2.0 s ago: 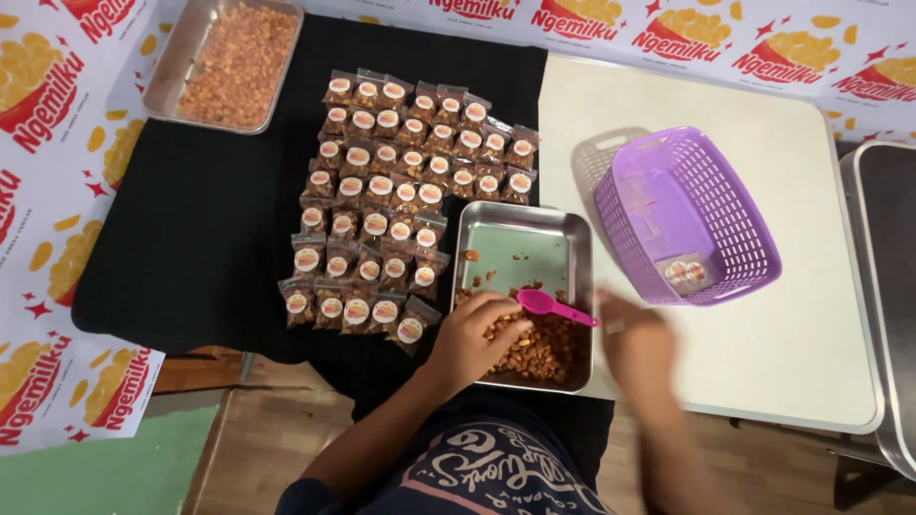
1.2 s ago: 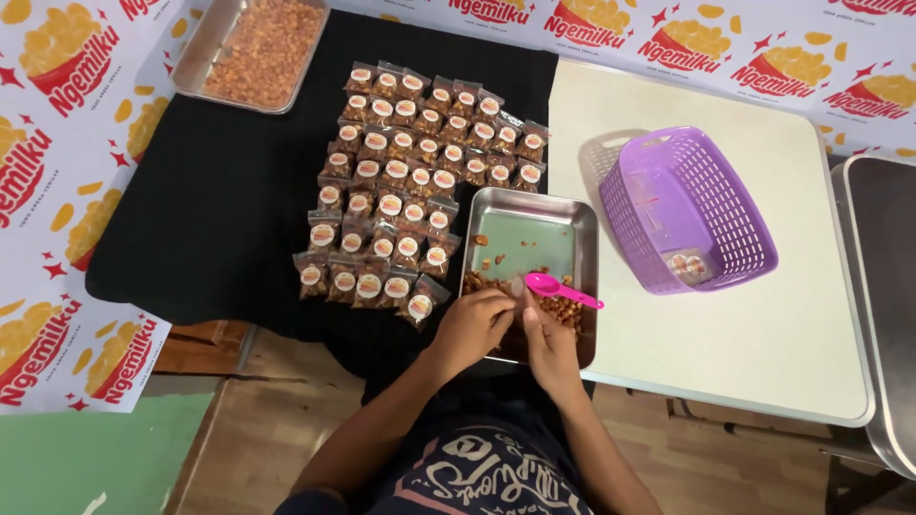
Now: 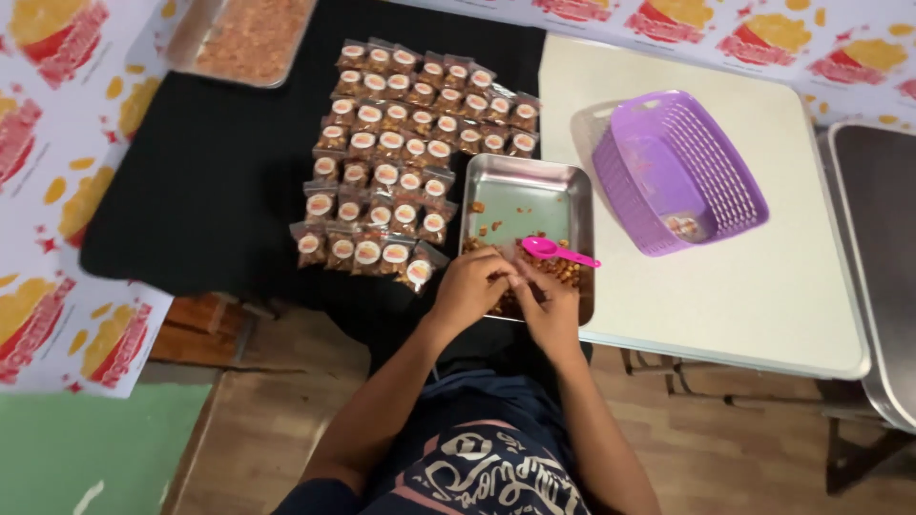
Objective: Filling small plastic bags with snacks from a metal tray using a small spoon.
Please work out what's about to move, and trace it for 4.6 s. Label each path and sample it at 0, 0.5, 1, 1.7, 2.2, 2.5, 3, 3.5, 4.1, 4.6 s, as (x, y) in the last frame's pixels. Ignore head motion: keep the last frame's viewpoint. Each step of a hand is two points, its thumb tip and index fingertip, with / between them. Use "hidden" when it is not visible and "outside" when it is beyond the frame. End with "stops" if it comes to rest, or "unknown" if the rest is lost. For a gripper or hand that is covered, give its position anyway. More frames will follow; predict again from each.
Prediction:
left hand: (510, 276)/(514, 273) (511, 279)/(513, 276) (512, 272)/(518, 273) (509, 271)/(517, 275) (507, 272)/(515, 270) (508, 270)/(504, 277) (505, 271)/(495, 285) (500, 272)/(491, 289) (498, 271)/(495, 285) (504, 273)/(499, 285)
right hand: (512, 279)/(515, 258) (516, 278)/(514, 263) (524, 282)/(514, 266) (516, 278)/(510, 264) (526, 276)/(517, 270) (526, 274)/(519, 270) (526, 275)/(523, 274) (533, 278)/(530, 276) (518, 271)/(519, 267) (533, 276)/(543, 285)

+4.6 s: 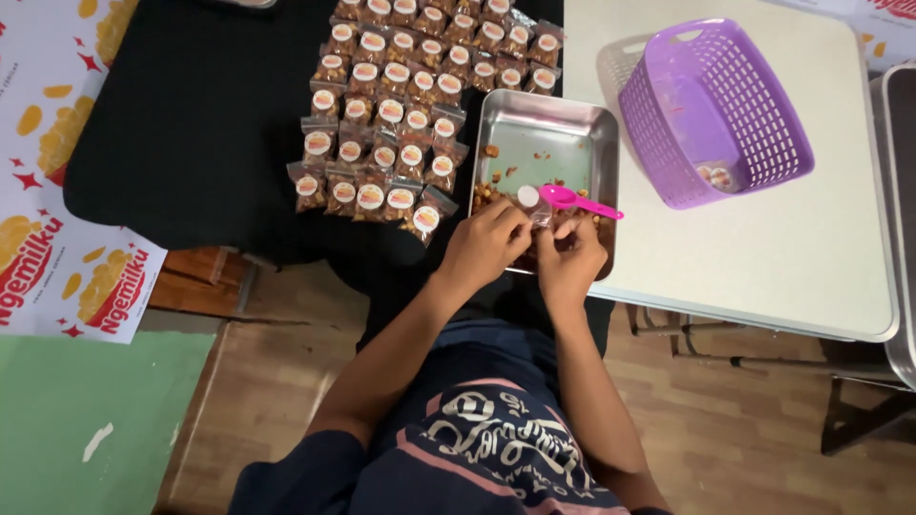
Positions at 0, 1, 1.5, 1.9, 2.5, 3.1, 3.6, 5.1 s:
small clear zip bag with round label: (532, 205) (524, 211) (526, 214) (528, 219) (529, 227) (531, 226) (530, 229) (522, 238)
left hand: (522, 220)/(516, 234) (536, 224)/(519, 212) (529, 220)/(538, 193) (533, 242)/(538, 189) (537, 244)/(543, 198) (533, 239)/(541, 201) (525, 234)/(539, 204) (541, 268)/(542, 206)
right hand: (552, 226)/(562, 235) (527, 227)/(525, 222) (538, 220)/(537, 215) (544, 226)/(535, 213) (539, 235)/(535, 219) (535, 237)/(529, 226) (548, 236)/(539, 227) (540, 250)/(510, 247)

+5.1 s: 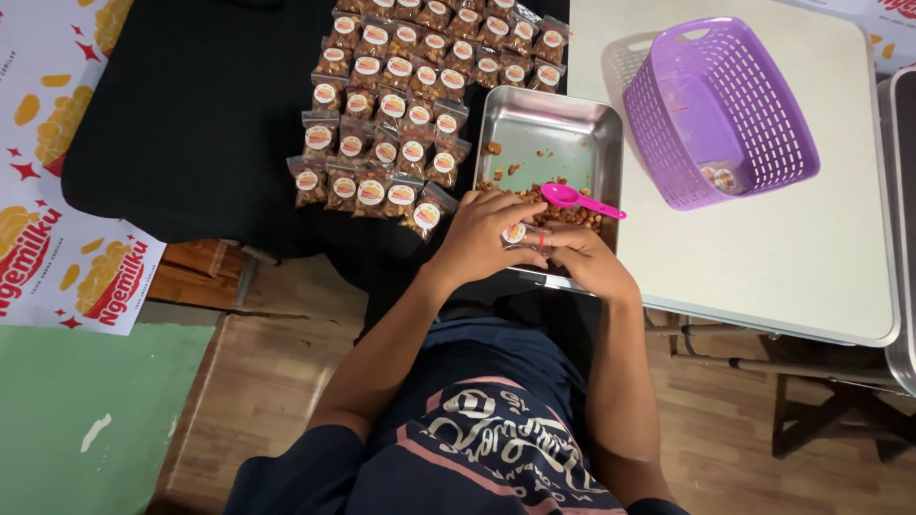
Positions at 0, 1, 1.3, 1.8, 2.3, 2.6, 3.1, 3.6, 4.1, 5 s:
small pink plastic spoon: (577, 200) (577, 200) (577, 200) (577, 200) (577, 200) (578, 200) (599, 194) (589, 200) (573, 205) (550, 203)
small clear zip bag with round label: (525, 236) (527, 232) (527, 233) (528, 232) (485, 207) (477, 206) (480, 206) (484, 211) stops
left hand: (544, 266)/(546, 204) (548, 261)/(540, 216) (546, 260)/(539, 219) (549, 259)/(541, 217) (509, 220)/(494, 184) (497, 217)/(478, 177) (495, 216)/(484, 180) (501, 218)/(492, 181) (498, 219)/(490, 183) (507, 223)/(495, 189)
right hand: (543, 249)/(513, 245) (552, 221)/(552, 218) (549, 234)/(543, 217) (548, 223)/(541, 215) (576, 209)/(575, 201) (606, 208)/(624, 193) (619, 206)/(626, 199) (622, 201)/(621, 197) (610, 209)/(600, 208) (596, 208)/(590, 202)

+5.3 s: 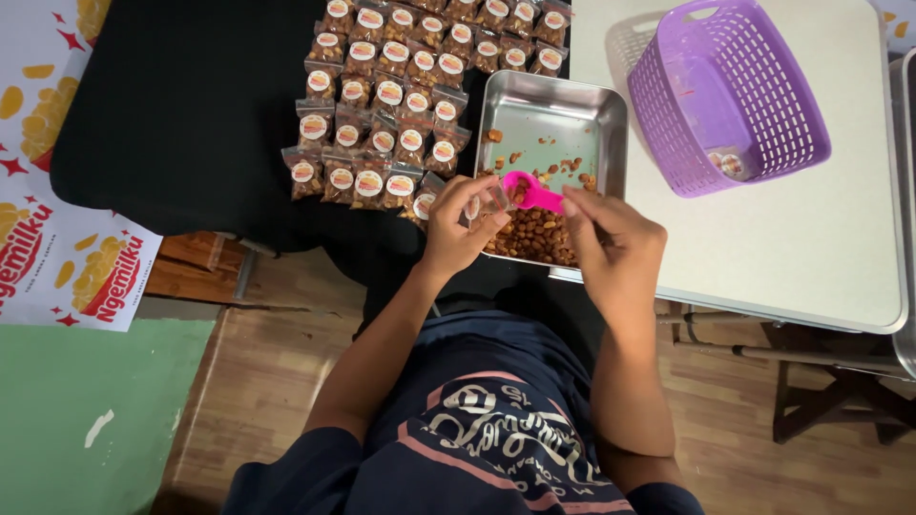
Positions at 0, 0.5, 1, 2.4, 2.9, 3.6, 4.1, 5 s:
small pink plastic spoon: (538, 196) (531, 197) (550, 191) (566, 174) (527, 167) (537, 171) (560, 178) (561, 178)
left hand: (508, 213)/(497, 179) (506, 209)/(495, 177) (512, 217)/(498, 181) (491, 205)/(469, 170) (498, 204)/(477, 172) (497, 204)/(479, 176) (501, 207)/(484, 173) (486, 202)/(476, 175)
right hand: (569, 203)/(561, 191) (563, 209)/(558, 191) (600, 175)/(589, 174) (594, 181)/(589, 177) (563, 167)/(554, 165) (574, 170)/(566, 165) (614, 178)/(606, 170) (600, 189)/(595, 176)

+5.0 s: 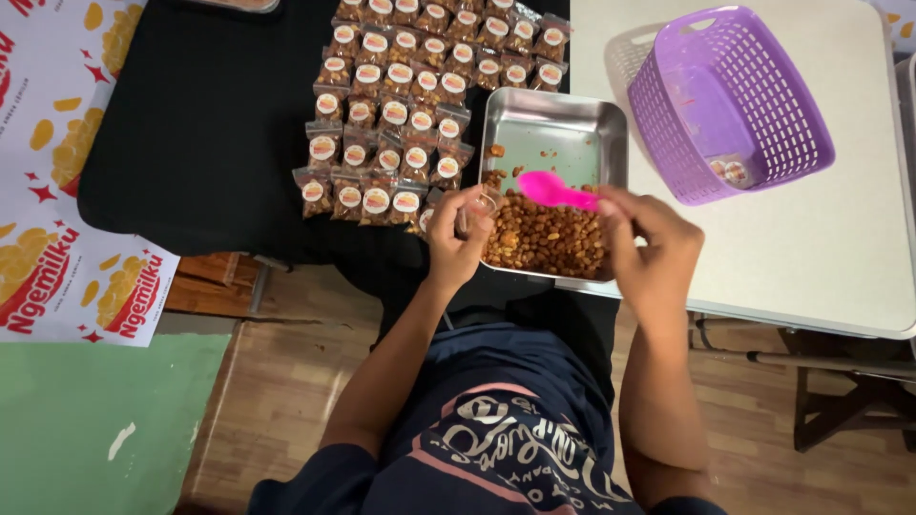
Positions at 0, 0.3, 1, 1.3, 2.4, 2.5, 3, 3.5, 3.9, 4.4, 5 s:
small pink plastic spoon: (560, 193) (588, 197) (556, 194) (572, 199) (568, 199) (570, 198) (559, 190) (522, 206) (515, 212) (551, 208) (588, 212)
left hand: (489, 216)/(479, 190) (472, 214)/(470, 187) (481, 215)/(468, 180) (486, 216)/(480, 189) (497, 220)/(484, 187) (497, 219)/(484, 189) (502, 220)/(489, 190) (500, 224)/(485, 195) (504, 224)/(485, 191) (509, 225)/(484, 188) (484, 217)/(477, 188)
right hand: (598, 202)/(593, 191) (621, 195)/(616, 191) (589, 194)/(582, 194) (613, 197)/(603, 195) (610, 198)/(601, 193) (615, 198)/(605, 192) (611, 188)/(600, 188) (553, 210)/(539, 206) (557, 232)/(534, 227) (592, 223)/(577, 215) (623, 214)/(618, 207)

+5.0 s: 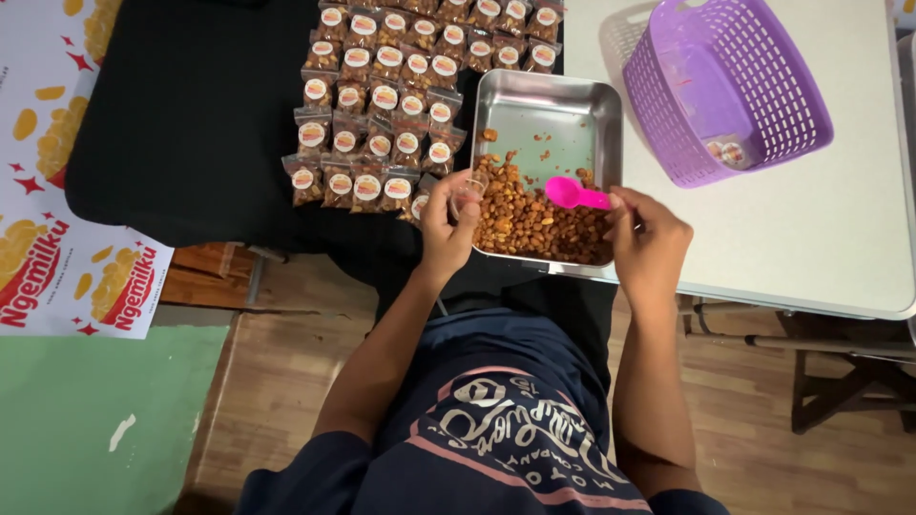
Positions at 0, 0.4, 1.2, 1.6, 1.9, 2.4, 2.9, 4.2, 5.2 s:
small pink plastic spoon: (581, 196) (590, 201) (567, 188) (557, 190) (563, 187) (559, 181) (529, 188) (516, 188) (558, 190)
left hand: (477, 203)/(469, 174) (476, 205)/(466, 170) (488, 212)/(467, 173) (486, 209)/(471, 171) (489, 208)/(473, 169) (499, 211)/(478, 169) (498, 214)/(480, 177) (489, 206)/(467, 172) (458, 201)/(451, 171)
right hand: (617, 197)/(611, 190) (629, 200)/(623, 197) (598, 181)/(593, 185) (593, 182)/(585, 186) (604, 180)/(594, 182) (606, 181)/(596, 179) (578, 185)/(570, 176) (572, 207)/(546, 203) (586, 195)/(587, 187)

